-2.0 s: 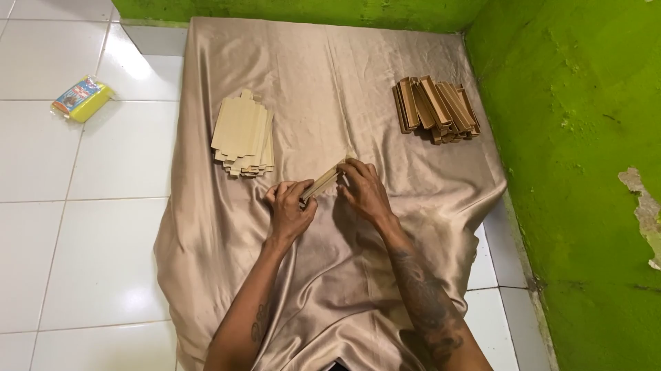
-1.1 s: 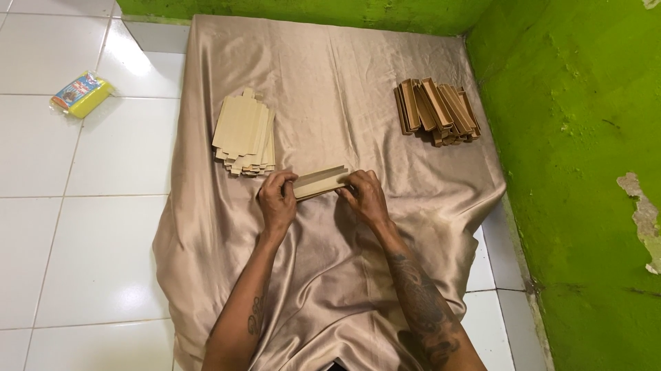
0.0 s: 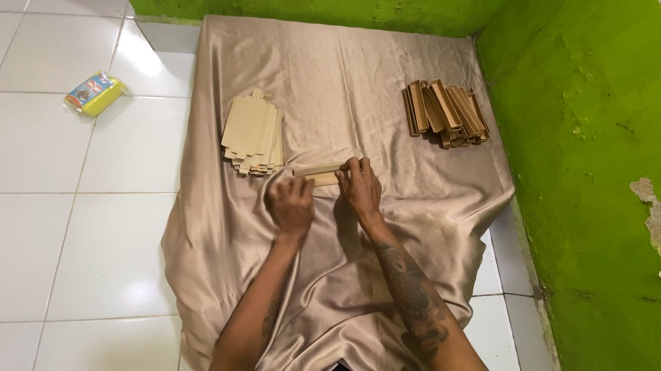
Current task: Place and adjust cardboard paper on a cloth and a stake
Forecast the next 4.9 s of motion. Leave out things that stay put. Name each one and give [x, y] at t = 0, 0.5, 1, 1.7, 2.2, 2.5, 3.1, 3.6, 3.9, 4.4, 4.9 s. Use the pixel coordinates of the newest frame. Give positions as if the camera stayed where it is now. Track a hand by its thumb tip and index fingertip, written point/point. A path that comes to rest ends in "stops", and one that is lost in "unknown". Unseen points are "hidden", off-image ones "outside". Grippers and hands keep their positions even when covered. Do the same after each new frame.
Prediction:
left hand: [308, 189]/[313, 182] [316, 205]/[317, 180] [317, 205]/[310, 181] [323, 203]/[291, 176] [309, 192]/[302, 182] [315, 191]/[309, 193] [325, 195]/[327, 184] [324, 201]/[327, 176] [321, 204]/[321, 181] [320, 206]/[305, 179] [321, 204]/[302, 174]
right hand: [337, 173]/[345, 170] [334, 201]/[323, 183] [337, 201]/[329, 183] [352, 192]/[348, 180] [342, 184]/[341, 173] [345, 187]/[343, 184] [345, 181]/[346, 182] [344, 195]/[334, 183] [332, 191]/[323, 173] [353, 199]/[344, 179] [351, 183]/[351, 175]

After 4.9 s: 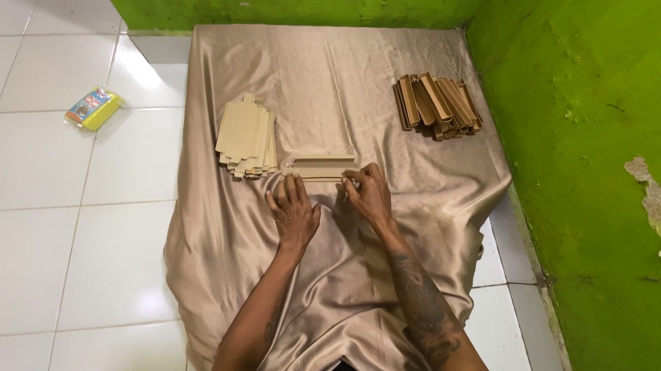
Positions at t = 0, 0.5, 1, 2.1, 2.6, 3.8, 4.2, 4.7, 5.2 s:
tan cardboard box blank: [323, 169] [349, 156] [334, 172] [319, 178] [325, 177] [322, 178] [316, 182] stops
left hand: [317, 206]/[296, 177] [339, 209]/[316, 184] [316, 197]/[317, 193] [298, 187]/[294, 181] [303, 193]/[313, 189] [303, 193]/[292, 187] [302, 194]/[292, 181] [307, 191]/[299, 191] [302, 192]/[303, 192]
right hand: [345, 184]/[345, 175] [348, 173]/[362, 160] [342, 187]/[361, 175] [345, 183]/[342, 173] [337, 175]/[342, 173] [342, 181]/[347, 166] [339, 184]/[342, 177] [340, 187]/[339, 187] [336, 191]/[338, 194]

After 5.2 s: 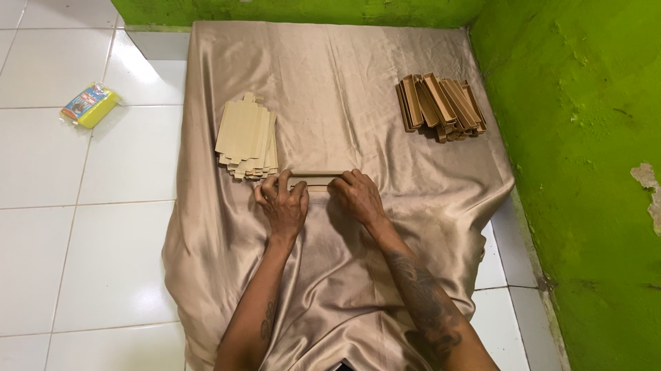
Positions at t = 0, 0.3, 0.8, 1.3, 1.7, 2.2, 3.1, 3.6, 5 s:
tan cardboard box blank: [316, 180] [316, 182] [317, 181] [317, 181] [324, 180] [322, 187] [322, 200] [321, 201] [320, 187]
left hand: [301, 188]/[303, 187] [305, 196]/[309, 192] [311, 199]/[316, 191] [305, 196]/[295, 190] [306, 188]/[299, 188] [313, 196]/[300, 188] [310, 194]/[310, 176] [311, 195]/[309, 171] [316, 181]/[306, 160]
right hand: [336, 187]/[338, 190] [331, 191]/[333, 194] [327, 197]/[322, 194] [344, 192]/[341, 187] [337, 186]/[355, 172] [333, 182]/[334, 156] [324, 179]/[323, 178] [324, 179]/[324, 179] [338, 192]/[330, 172]

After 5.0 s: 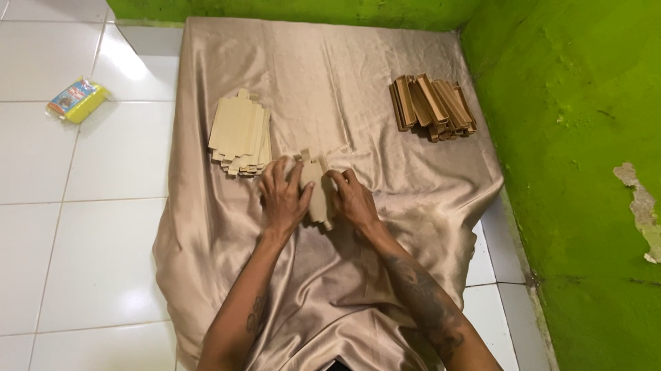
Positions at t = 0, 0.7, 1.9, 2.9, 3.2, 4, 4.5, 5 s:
tan cardboard box blank: [315, 190] [318, 171] [315, 170] [317, 159] [317, 158] [315, 157] [320, 163] [312, 171]
left hand: [312, 184]/[301, 163] [309, 202]/[310, 195] [310, 197]/[311, 186] [310, 191]/[308, 189] [310, 192]/[311, 187] [323, 206]/[314, 185] [330, 204]/[314, 188] [306, 189]/[304, 183]
right hand: [333, 194]/[325, 175] [334, 207]/[327, 182] [325, 197]/[323, 183] [316, 184]/[319, 180] [315, 182]/[321, 184] [316, 171]/[326, 145] [328, 151]/[337, 136] [333, 158]/[332, 154]

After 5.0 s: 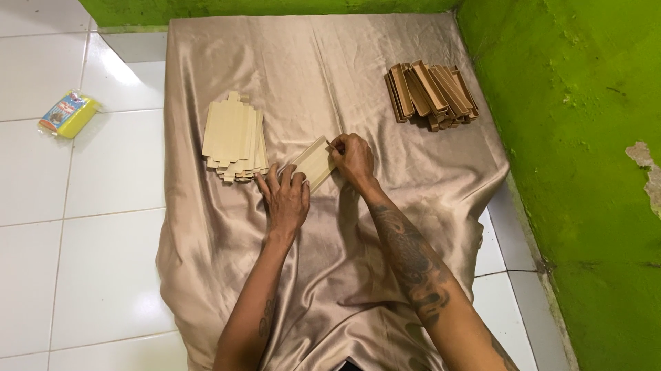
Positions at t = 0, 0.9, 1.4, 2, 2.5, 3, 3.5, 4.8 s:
left hand: [306, 185]/[304, 179] [308, 186]/[302, 180] [288, 184]/[288, 174] [285, 192]/[291, 178] [290, 181]/[287, 181] [287, 176]/[279, 166] [300, 180]/[299, 180] [280, 180]/[283, 178]
right hand: [331, 152]/[331, 148] [329, 163]/[328, 158] [331, 156]/[337, 152] [348, 173]/[339, 159] [338, 168]/[344, 166] [328, 162]/[334, 162] [317, 177]/[320, 175] [335, 173]/[345, 158]

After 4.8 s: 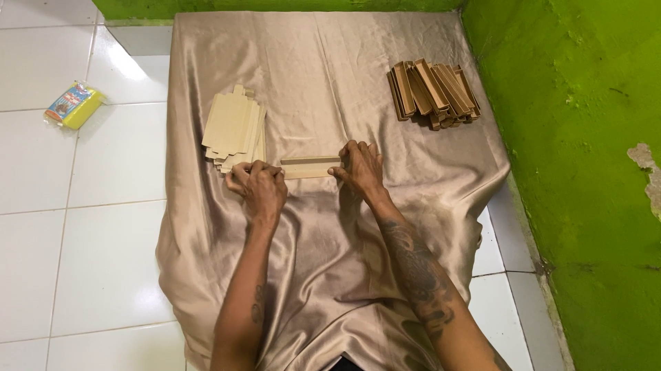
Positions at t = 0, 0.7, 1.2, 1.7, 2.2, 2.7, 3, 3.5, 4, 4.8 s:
tan cardboard box blank: [310, 167] [329, 147] [324, 161] [315, 170] [311, 167] [308, 169] [309, 169] [312, 168] [311, 171] [314, 172]
left hand: [277, 176]/[280, 175] [313, 181]/[302, 172] [322, 195]/[317, 179] [303, 189]/[301, 169] [294, 181]/[299, 177] [304, 183]/[309, 174] [296, 187]/[294, 179] [295, 177]/[285, 168] [294, 173]/[298, 170] [308, 182]/[310, 169]
right hand: [332, 171]/[343, 156] [348, 162]/[354, 165] [346, 178]/[345, 157] [336, 173]/[336, 169] [331, 173]/[333, 170] [318, 178]/[315, 175] [327, 180]/[325, 176] [332, 176]/[336, 164] [324, 170]/[328, 168] [325, 167]/[326, 167]

